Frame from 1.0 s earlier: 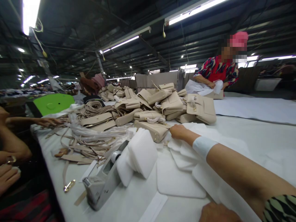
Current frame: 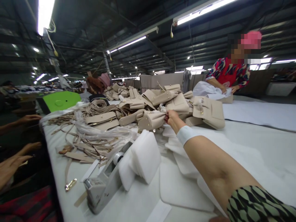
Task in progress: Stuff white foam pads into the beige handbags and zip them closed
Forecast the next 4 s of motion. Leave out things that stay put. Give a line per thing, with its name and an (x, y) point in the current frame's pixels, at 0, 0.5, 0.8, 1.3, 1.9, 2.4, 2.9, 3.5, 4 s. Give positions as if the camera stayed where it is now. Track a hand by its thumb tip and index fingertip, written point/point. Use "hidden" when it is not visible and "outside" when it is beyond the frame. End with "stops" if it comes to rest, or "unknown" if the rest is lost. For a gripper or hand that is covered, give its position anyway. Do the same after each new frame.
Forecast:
beige handbag with gold clasp: (152, 120) (208, 104) hidden hidden hidden hidden hidden hidden hidden
right hand: (167, 109)/(165, 112) (235, 70)/(242, 69) unknown

